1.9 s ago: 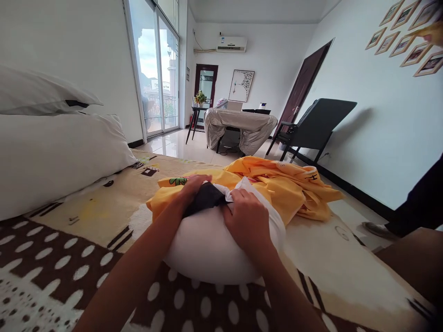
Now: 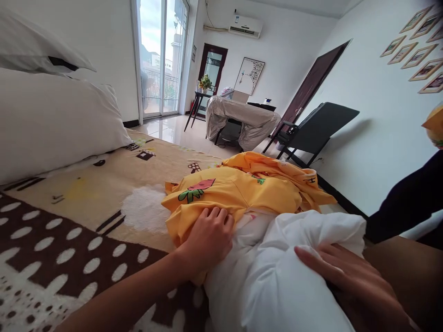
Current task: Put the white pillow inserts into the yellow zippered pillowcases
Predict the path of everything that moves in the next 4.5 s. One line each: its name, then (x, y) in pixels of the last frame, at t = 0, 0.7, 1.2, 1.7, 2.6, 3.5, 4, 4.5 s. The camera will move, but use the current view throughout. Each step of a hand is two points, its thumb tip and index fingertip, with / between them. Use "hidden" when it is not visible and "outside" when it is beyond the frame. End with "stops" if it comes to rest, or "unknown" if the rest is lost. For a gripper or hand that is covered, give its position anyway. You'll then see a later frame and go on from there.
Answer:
white pillow insert with dark trim: (280, 277) (286, 274) (297, 261) (308, 264) (298, 275) (302, 267) (293, 263) (300, 271)
left hand: (231, 234)/(229, 225) (246, 259)/(254, 239) (275, 286)/(269, 230) (264, 266)/(265, 239) (232, 220)/(225, 229) (243, 226)/(233, 240) (242, 239)/(234, 231) (241, 243)/(233, 235)
right hand: (315, 271)/(294, 247) (271, 221)/(251, 208) (328, 206)/(303, 184) (281, 225)/(263, 201) (280, 234)/(261, 209) (244, 213)/(248, 213) (262, 199)/(263, 198) (254, 218)/(257, 227)

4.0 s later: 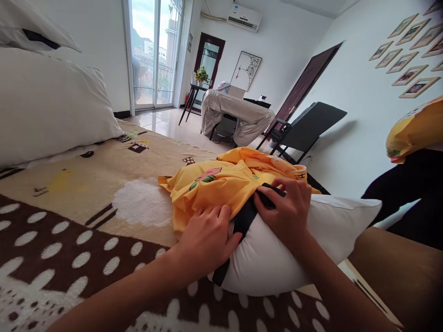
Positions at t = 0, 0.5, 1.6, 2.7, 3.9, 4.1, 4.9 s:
white pillow insert with dark trim: (284, 251) (290, 258) (308, 234) (304, 232) (304, 220) (313, 229) (323, 229)
yellow zippered pillowcase: (211, 189) (213, 192) (227, 190) (223, 187) (228, 183) (231, 188) (235, 188)
left hand: (237, 230)/(229, 222) (236, 234)/(228, 227) (234, 238)/(234, 245) (228, 217)/(231, 220) (232, 226)/(231, 226) (229, 231)/(228, 234) (241, 249)/(233, 259)
right hand: (257, 192)/(258, 191) (249, 210)/(252, 219) (260, 207)/(266, 200) (233, 247)/(247, 214) (245, 212)/(250, 202) (253, 240)/(253, 217) (247, 232)/(241, 234)

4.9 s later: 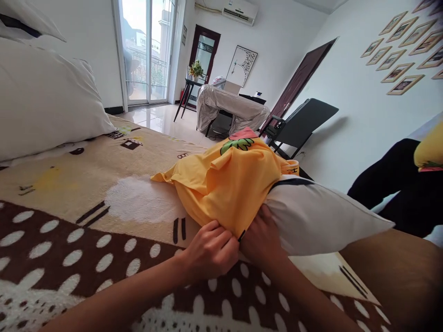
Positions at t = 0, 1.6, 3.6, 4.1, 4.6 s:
white pillow insert with dark trim: (311, 219) (265, 273) outside outside outside
yellow zippered pillowcase: (228, 183) (186, 183) (186, 223) (179, 245) (165, 252)
left hand: (234, 242)/(227, 251) (227, 207)/(225, 182) (227, 257)/(200, 260) (231, 289)/(211, 306) (221, 288)/(200, 308)
right hand: (240, 225)/(234, 228) outside (201, 290)/(206, 269) (222, 260)/(223, 253) outside/(301, 280)

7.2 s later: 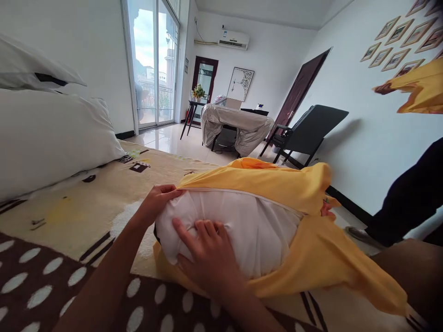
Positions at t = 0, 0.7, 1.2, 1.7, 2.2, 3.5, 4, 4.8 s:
white pillow insert with dark trim: (239, 232) (295, 280) (280, 267) (337, 297) (264, 284) (271, 250) (251, 246) (259, 243)
yellow zippered pillowcase: (284, 207) (297, 216) (287, 207) (292, 238) (287, 215) (281, 197) (267, 184) (278, 196)
left hand: (185, 191)/(176, 199) (210, 243)/(187, 270) (203, 219)/(201, 236) (278, 323)/outside (213, 231)/(204, 252) (178, 200)/(179, 208) (158, 202)/(156, 212) (174, 200)/(185, 187)
right hand: (178, 254)/(174, 220) (199, 258)/(196, 248) (194, 269)/(191, 271) (227, 268)/(213, 278) (266, 259)/(253, 238) (374, 246)/(365, 235) (365, 254)/(356, 241) (373, 251)/(369, 228)

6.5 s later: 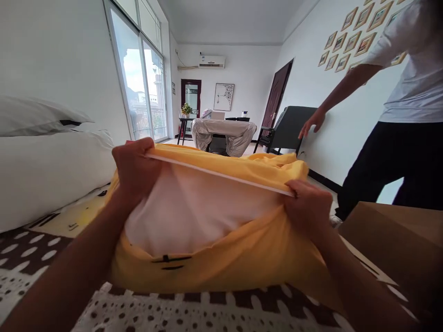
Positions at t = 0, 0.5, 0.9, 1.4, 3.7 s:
white pillow insert with dark trim: (201, 210) (209, 222) (207, 222) (232, 206) (228, 208)
yellow zippered pillowcase: (228, 244) (223, 262) (217, 277) (211, 261) (205, 250)
left hand: (160, 159)/(145, 165) (148, 256)/(163, 237) unknown
right hand: (289, 193)/(283, 193) (275, 208)/(265, 203) (182, 272)/(183, 256) (177, 207)/(192, 218) (236, 226)/(257, 234)

